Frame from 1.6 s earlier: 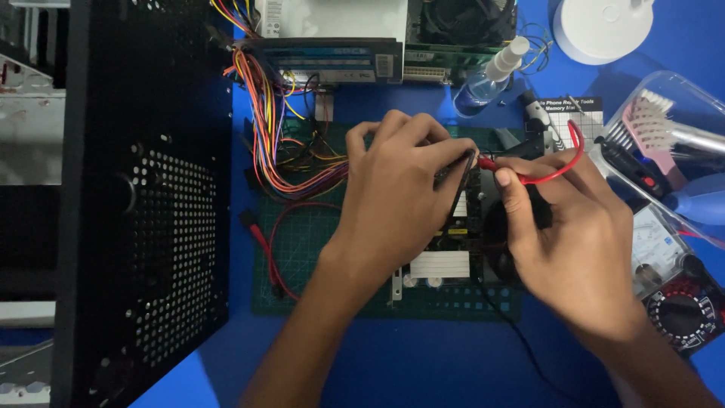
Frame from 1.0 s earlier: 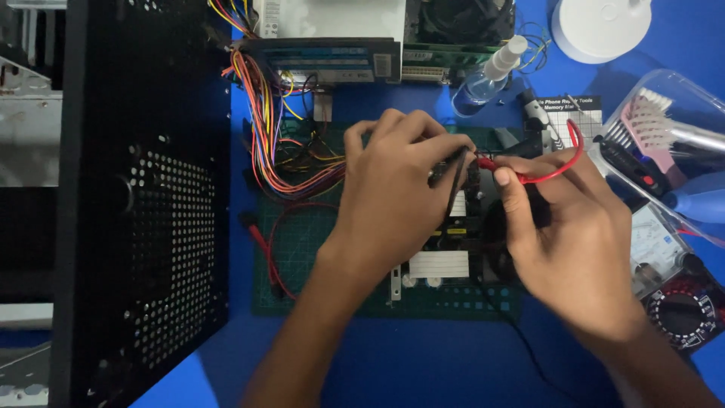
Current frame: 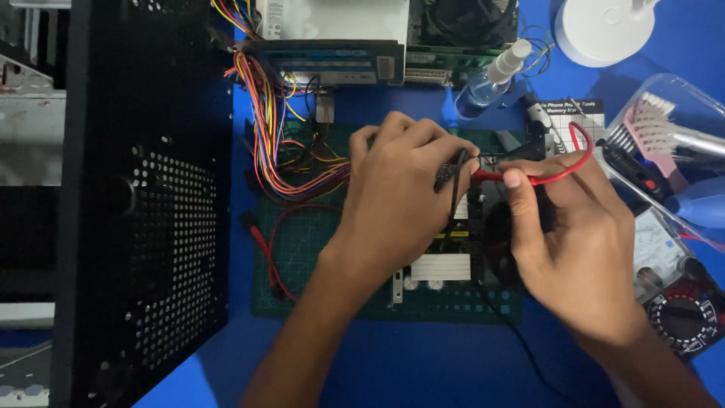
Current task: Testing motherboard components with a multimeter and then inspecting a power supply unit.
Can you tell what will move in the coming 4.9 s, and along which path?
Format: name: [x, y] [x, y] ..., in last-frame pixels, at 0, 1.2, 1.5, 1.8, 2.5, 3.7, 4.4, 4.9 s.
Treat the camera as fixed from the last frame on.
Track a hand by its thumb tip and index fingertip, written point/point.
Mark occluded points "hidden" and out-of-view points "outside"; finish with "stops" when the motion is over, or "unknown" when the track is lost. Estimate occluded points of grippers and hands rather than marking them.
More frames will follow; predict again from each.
red multimeter probe: [488, 176] [488, 178] [492, 178] [502, 179] [568, 197] [615, 157] [573, 137] [606, 211]
black multimeter probe: [445, 173] [445, 171] [445, 173] [443, 177] [535, 188] [607, 130] [614, 147] hidden
left hand: [475, 163]/[471, 157] [470, 164]/[478, 143] [475, 172]/[475, 159] [485, 173]/[473, 168] [528, 172]/[570, 128] [491, 157]/[498, 136] [486, 158]/[489, 147] [460, 115]/[453, 72]
right hand: [518, 174]/[507, 166] [515, 177]/[506, 169] [517, 177]/[507, 170] [518, 176]/[509, 173] [545, 189]/[515, 189] [651, 120]/[600, 176] [596, 151]/[572, 153] [596, 168]/[691, 152]

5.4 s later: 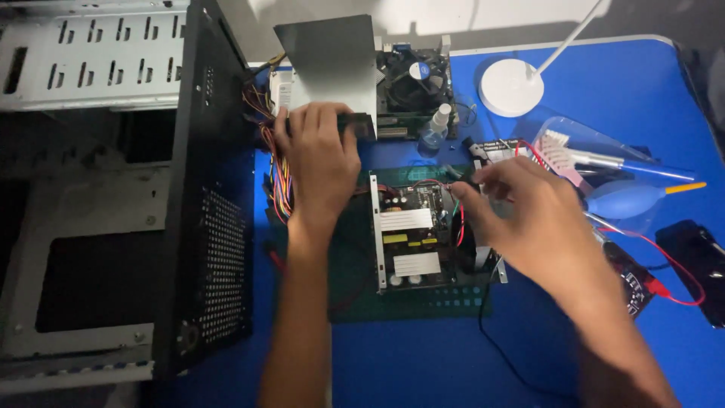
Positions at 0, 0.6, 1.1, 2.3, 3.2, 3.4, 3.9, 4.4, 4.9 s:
grey metal power supply cover: [328, 79] [385, 59] [497, 95] [459, 141] [473, 202] [465, 218] [446, 233] [434, 237] [432, 236]
left hand: [351, 129]/[349, 116] [371, 111]/[366, 91] [415, 125]/[416, 108] [411, 142]/[422, 133] [451, 248]/[446, 144] [441, 250]/[441, 163] [414, 234]/[399, 248] [409, 228]/[352, 265] [409, 226]/[353, 252]
right hand: [458, 194]/[478, 189] [517, 177]/[528, 211] [544, 133]/[524, 134] [527, 176]/[507, 205] [519, 172]/[499, 183] [495, 203]/[505, 211] [477, 237]/[481, 230] [464, 227]/[511, 258] [466, 229]/[511, 273]

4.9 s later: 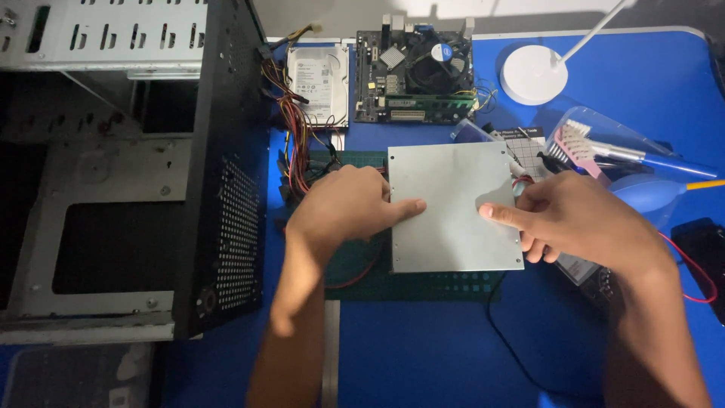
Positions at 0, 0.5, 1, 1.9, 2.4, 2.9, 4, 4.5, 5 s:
grey metal power supply cover: [453, 207] [453, 207] [453, 206] [478, 187] [486, 181] [476, 189] [494, 191] [484, 189] [482, 188]
left hand: [425, 204]/[367, 227] [418, 197]/[365, 216] [412, 169]/[383, 153] [428, 131]/[416, 102] [430, 127]/[431, 91] [423, 134]/[420, 116] [424, 118]/[425, 97] [424, 125]/[423, 105] [418, 128]/[418, 106]
right hand: [482, 209]/[525, 254] [482, 209]/[524, 248] [486, 185]/[514, 211] [540, 137]/[530, 164] [544, 129]/[524, 152] [530, 130]/[520, 159] [544, 132]/[533, 160] [552, 128]/[542, 156] [551, 129]/[540, 152]

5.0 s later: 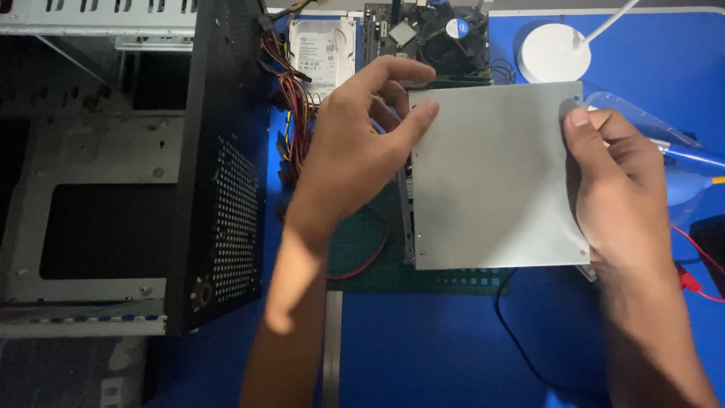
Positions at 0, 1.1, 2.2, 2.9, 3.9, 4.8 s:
grey metal power supply cover: [498, 177] [471, 190] [467, 191] [467, 192] [468, 191] [477, 185]
left hand: [432, 108]/[433, 84] [423, 134]/[409, 107] [421, 151]/[397, 134] [423, 152]/[397, 136] [432, 166]/[399, 143] [439, 144]/[416, 116]
right hand: [576, 114]/[562, 139] [508, 137]/[524, 170] [492, 143]/[526, 158] [493, 145]/[525, 159] [492, 143]/[526, 158] [528, 127]/[533, 147]

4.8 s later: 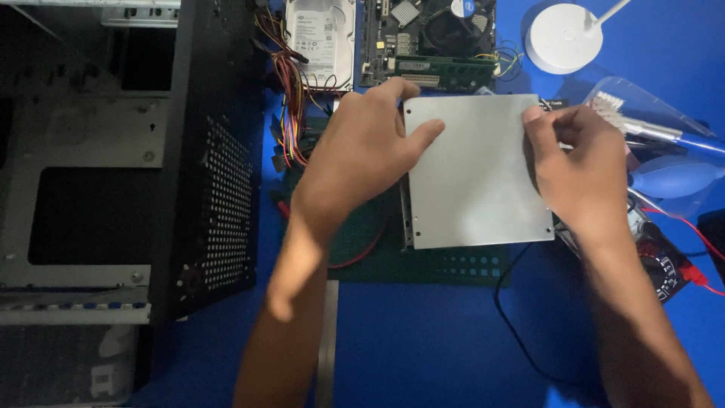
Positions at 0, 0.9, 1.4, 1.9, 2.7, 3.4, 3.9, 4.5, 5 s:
grey metal power supply cover: [478, 170] [499, 160] [471, 171] [466, 173] [465, 174] [464, 175] [462, 175] [468, 195] [472, 195]
open power supply unit with wires: hidden [416, 211] hidden hidden hidden hidden hidden [403, 205] [403, 202]
left hand: [440, 126]/[417, 97] [450, 109]/[446, 51] [421, 137]/[406, 104] [423, 153]/[406, 117] [426, 172]/[409, 122] [426, 171]/[402, 114] [421, 128]/[386, 129] [400, 112]/[399, 161] [379, 173]/[395, 157]
right hand: [534, 110]/[538, 131] [554, 101]/[549, 105] [522, 112]/[527, 115] [495, 122]/[523, 121] [494, 122]/[526, 121] [495, 121]/[522, 127] [464, 153]/[527, 122] [409, 227]/[501, 117] [413, 232]/[486, 129]

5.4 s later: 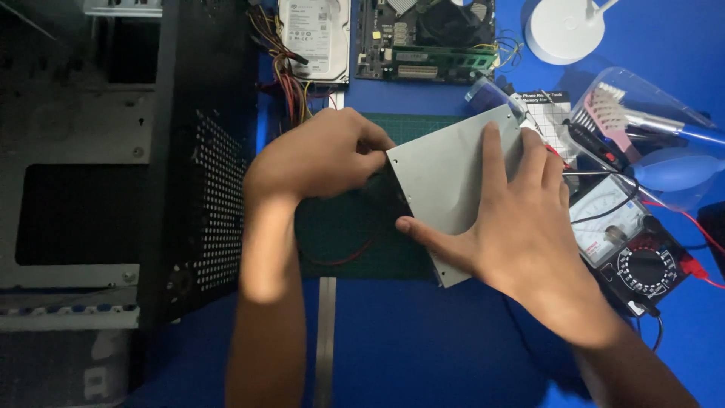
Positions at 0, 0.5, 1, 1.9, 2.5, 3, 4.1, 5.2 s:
grey metal power supply cover: [470, 193] [476, 195] [485, 197] [457, 193] [462, 193] [455, 215] stops
black and silver screwdriver: hidden hidden hidden hidden [538, 128] [521, 132] [507, 66] [509, 31]
left hand: [378, 153]/[398, 162] [392, 154]/[386, 161] [384, 161]/[385, 163] [378, 121]/[376, 130] [513, 171]/[488, 103] [500, 195]/[499, 138] [525, 123]/[518, 117] [501, 110]/[494, 90]
right hand: [403, 224]/[495, 124] [409, 218]/[521, 122] [495, 120]/[502, 119] [494, 125]/[497, 133] [548, 112]/[547, 104] [521, 125]/[508, 123] [556, 94]/[554, 83] [518, 105]/[527, 104]

